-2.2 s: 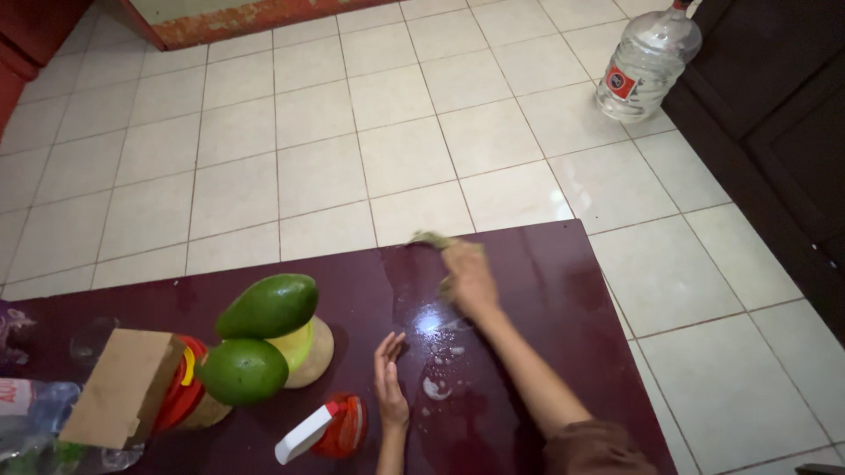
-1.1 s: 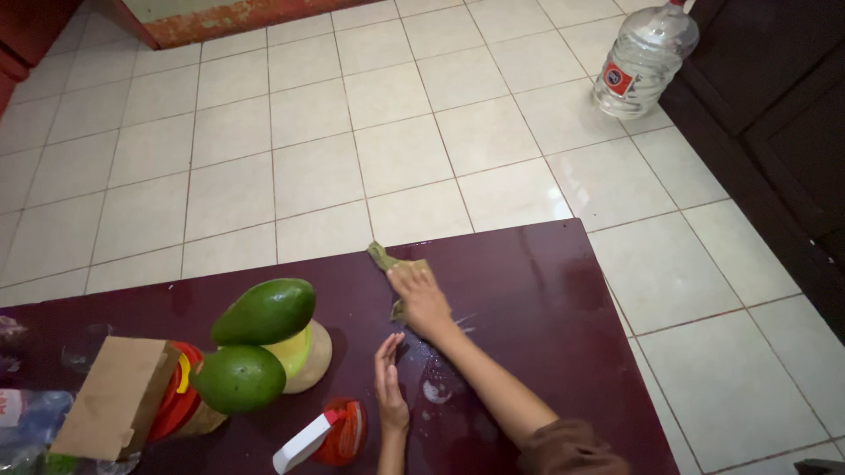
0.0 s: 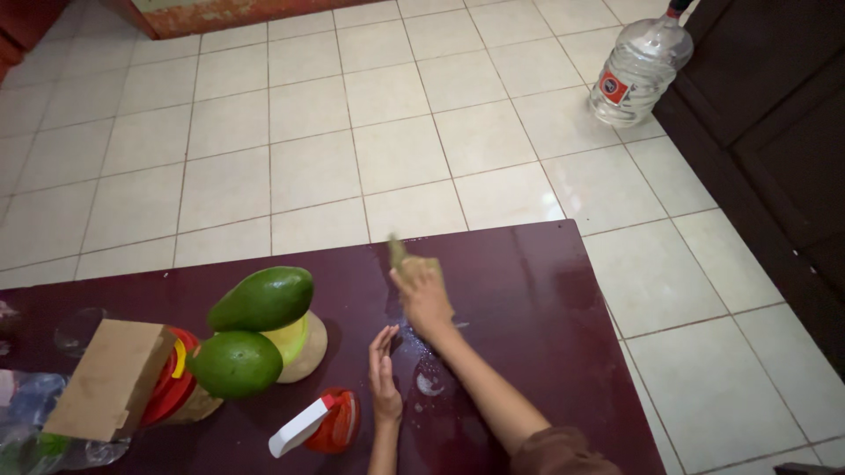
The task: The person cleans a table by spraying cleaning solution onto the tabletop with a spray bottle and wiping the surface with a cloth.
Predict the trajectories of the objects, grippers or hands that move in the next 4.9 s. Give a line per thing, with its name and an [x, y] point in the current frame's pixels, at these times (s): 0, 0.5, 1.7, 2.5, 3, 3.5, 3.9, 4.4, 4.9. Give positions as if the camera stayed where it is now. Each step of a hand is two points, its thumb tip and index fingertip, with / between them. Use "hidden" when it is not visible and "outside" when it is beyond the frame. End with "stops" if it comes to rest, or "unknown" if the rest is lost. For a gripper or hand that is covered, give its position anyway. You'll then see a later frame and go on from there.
olive green cloth: [404, 260] [479, 243] [422, 257] [455, 254] [428, 255] [568, 241] [425, 255] [455, 243] [548, 234]
right hand: [405, 288]/[399, 266] [486, 268]/[480, 251] [435, 285]/[428, 264] [446, 286]/[445, 268] [440, 283]/[436, 263] [559, 267]/[572, 245] [417, 288]/[418, 265] [462, 267]/[461, 248] [534, 261]/[541, 244]

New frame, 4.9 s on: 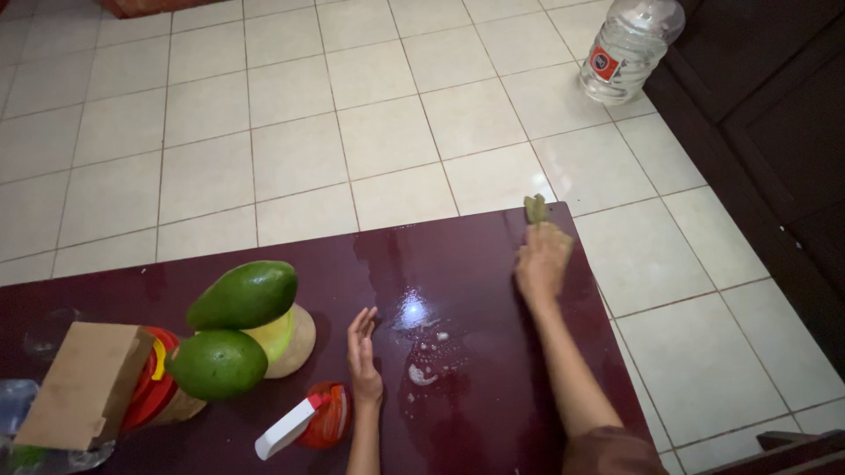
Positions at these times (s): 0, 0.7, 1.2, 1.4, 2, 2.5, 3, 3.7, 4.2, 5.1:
olive green cloth: [540, 219] [383, 245] [551, 212] [547, 203] [473, 220] [409, 238] [558, 215] [384, 257] [555, 217] [384, 262]
right hand: [525, 247]/[533, 229] [394, 274]/[389, 252] [543, 233]/[553, 212] [543, 219]/[557, 197] [462, 242]/[459, 205] [419, 269]/[415, 244] [547, 243]/[557, 218] [383, 290]/[379, 265] [543, 247]/[553, 221] [386, 292]/[380, 266]

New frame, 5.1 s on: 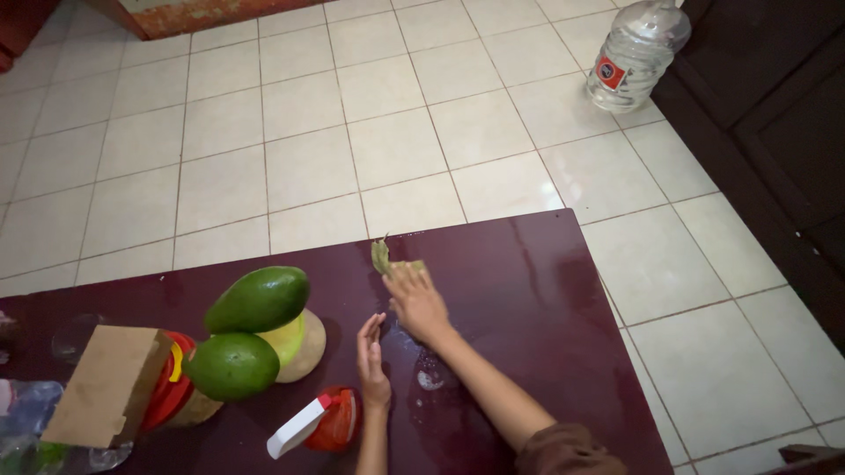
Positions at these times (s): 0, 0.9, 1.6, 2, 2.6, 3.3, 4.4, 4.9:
olive green cloth: [391, 264] [472, 234] [482, 228] [557, 224] [385, 264] [553, 224] [452, 236] [537, 226]
right hand: [394, 294]/[387, 268] [456, 267]/[462, 245] [489, 255]/[488, 236] [544, 248]/[556, 225] [380, 301]/[378, 274] [543, 250]/[552, 227] [463, 264]/[462, 243] [517, 255]/[528, 231]

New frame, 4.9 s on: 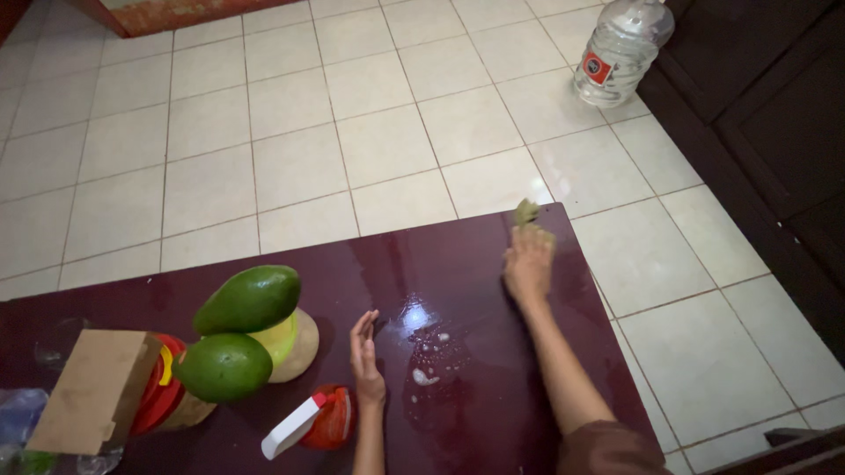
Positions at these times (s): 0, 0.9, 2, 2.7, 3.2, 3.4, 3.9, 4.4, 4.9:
olive green cloth: [529, 222] [442, 227] [379, 262] [550, 228] [400, 261] [379, 275] [537, 234] [487, 252] [386, 279]
right hand: [510, 250]/[520, 227] [452, 254]/[450, 232] [382, 295]/[378, 270] [545, 256]/[552, 233] [394, 300]/[394, 275] [378, 311]/[374, 286] [539, 265]/[542, 240] [475, 284]/[479, 260] [389, 315]/[382, 292]

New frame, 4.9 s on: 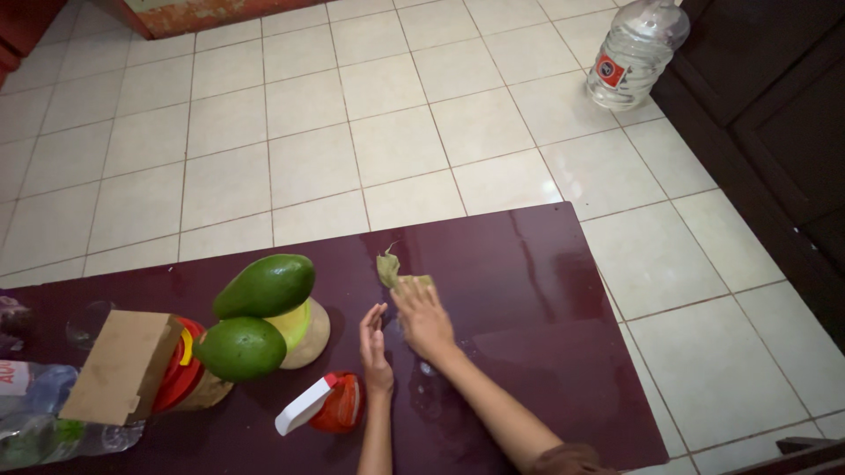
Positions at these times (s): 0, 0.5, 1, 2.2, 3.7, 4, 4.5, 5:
olive green cloth: [396, 274] [557, 244] [489, 251] [556, 246] [547, 248] [428, 266] [446, 261] [567, 246]
right hand: [398, 309]/[392, 286] [556, 277]/[560, 252] [475, 285]/[480, 260] [539, 276]/[547, 253] [527, 283]/[536, 261] [424, 304]/[422, 278] [461, 288]/[457, 263] [548, 273]/[563, 250]

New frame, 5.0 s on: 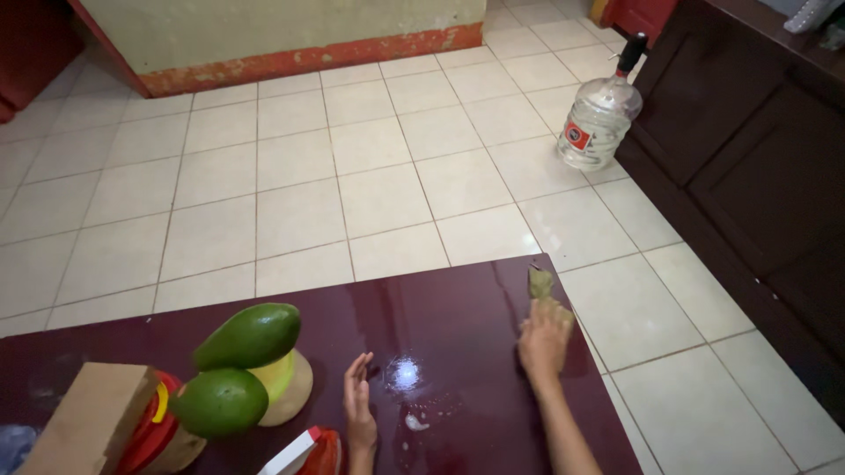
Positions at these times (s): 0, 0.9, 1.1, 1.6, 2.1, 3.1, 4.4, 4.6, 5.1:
olive green cloth: [543, 292] [445, 296] [532, 284] [449, 291] [398, 303] [387, 305] [401, 300] [389, 308] [544, 279]
right hand: [527, 318]/[539, 296] [459, 324]/[454, 302] [529, 315]/[532, 294] [437, 324]/[442, 301] [410, 329]/[406, 306] [379, 342]/[380, 315] [396, 334]/[400, 308] [391, 345]/[388, 320] [538, 309]/[546, 287]

